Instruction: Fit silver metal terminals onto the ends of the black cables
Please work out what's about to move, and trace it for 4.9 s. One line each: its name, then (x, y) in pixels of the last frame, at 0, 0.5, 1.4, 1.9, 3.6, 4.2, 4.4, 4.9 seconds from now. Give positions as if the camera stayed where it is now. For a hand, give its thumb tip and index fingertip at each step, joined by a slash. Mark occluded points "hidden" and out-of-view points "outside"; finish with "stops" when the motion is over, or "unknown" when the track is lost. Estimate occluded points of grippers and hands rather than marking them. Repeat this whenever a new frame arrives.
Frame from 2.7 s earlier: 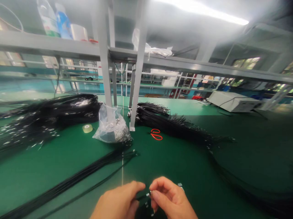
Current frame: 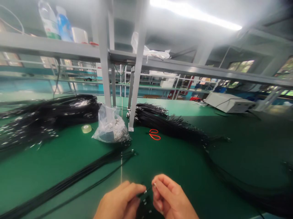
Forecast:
black cable: (140, 195) (140, 196) (130, 190) (130, 199) hidden hidden hidden hidden
black cable: hidden hidden hidden hidden (116, 172) (146, 185) (147, 188) (145, 191)
silver metal terminal: (154, 184) (151, 189) (142, 194) (145, 191) hidden hidden hidden hidden
silver metal terminal: hidden hidden hidden hidden hidden (163, 178) (159, 181) (157, 185)
left hand: (134, 198)/(146, 191) (132, 201)/(145, 198) (122, 208)/(132, 187) (121, 209)/(132, 190) (118, 175)/(121, 173) (137, 189)/(151, 182) (137, 192)/(150, 186) (134, 196)/(147, 191)
right hand: (155, 178)/(154, 185) (150, 183)/(150, 189) (140, 187)/(142, 187) (132, 188)/(139, 182) (187, 179)/(188, 185) (163, 179)/(165, 181) (159, 179)/(161, 179) (157, 182)/(158, 184)

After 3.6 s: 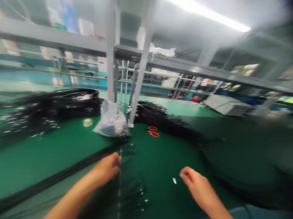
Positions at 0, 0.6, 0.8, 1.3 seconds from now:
black cable: (117, 163) (146, 176) (146, 179) (145, 180)
silver metal terminal: hidden (162, 170) (158, 172) (156, 176)
left hand: (119, 166)/(121, 164) (138, 179)/(150, 174) (137, 181)/(149, 177) (134, 184)/(147, 181)
right hand: (184, 174)/(184, 179) (162, 171)/(163, 173) (159, 170)/(161, 171) (156, 173)/(157, 175)

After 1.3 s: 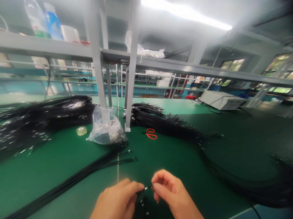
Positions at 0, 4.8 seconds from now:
right hand: (152, 182)/(154, 184) (165, 159)/(161, 155)

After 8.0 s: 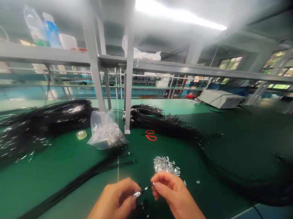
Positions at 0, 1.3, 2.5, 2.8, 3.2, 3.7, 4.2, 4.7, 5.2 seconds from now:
black cable: (142, 191) (135, 191) (132, 194) (112, 204) (100, 215) hidden hidden hidden hidden
silver metal terminal: (137, 195) (138, 189) hidden hidden hidden hidden hidden hidden hidden
left hand: (139, 197)/(142, 199) (136, 195)/(138, 190) (128, 217)/(121, 207) outside/(92, 215) (53, 206)/(59, 203) (88, 180)/(87, 177) (96, 169)/(95, 164) (97, 163)/(96, 159) (101, 179)/(101, 177)
right hand: (154, 183)/(152, 182) (142, 182)/(143, 193) (141, 183)/(144, 196) (144, 182)/(147, 191) (149, 188)/(149, 190) (158, 178)/(155, 181) (116, 191)/(111, 188) (116, 178)/(112, 168) (124, 173)/(120, 164)

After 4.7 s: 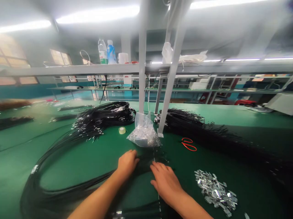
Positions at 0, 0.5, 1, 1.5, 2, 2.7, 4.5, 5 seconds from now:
black cable: hidden (133, 172) (163, 175) (169, 190) (192, 197) (188, 203) hidden (190, 200)
silver metal terminal: hidden hidden hidden hidden (209, 198) (200, 206) hidden hidden
left hand: (138, 159)/(136, 155) (143, 174)/(142, 172) (157, 177)/(162, 172) (166, 189)/(173, 191) (188, 198)/(201, 197) (183, 205)/(192, 197) unknown
right hand: (156, 178)/(151, 167) (165, 176)/(160, 166) (232, 199)/(228, 202) (214, 199)/(209, 202) (212, 199)/(206, 195) (201, 206)/(199, 206) (221, 190)/(221, 196) (212, 200)/(212, 201)

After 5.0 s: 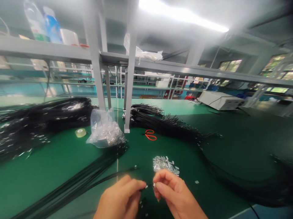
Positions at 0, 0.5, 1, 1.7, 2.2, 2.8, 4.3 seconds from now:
black cable: (141, 189) (144, 192) (136, 191) (111, 207) (115, 212) hidden hidden
black cable: (120, 172) (120, 172) (120, 172) (120, 172) (102, 178) (119, 169) (134, 196)
silver metal terminal: (154, 185) (150, 189) (139, 189) hidden hidden hidden hidden
left hand: (134, 191)/(146, 188) (135, 196)/(147, 186) (136, 191)/(141, 187) outside (95, 184)/(98, 183) (115, 164)/(117, 165) (131, 198)/(138, 188)
right hand: (155, 184)/(155, 185) (150, 188)/(152, 189) (143, 185)/(144, 190) (147, 185)/(151, 194) (156, 193)/(157, 198) (160, 172)/(155, 173) (138, 194)/(142, 191)

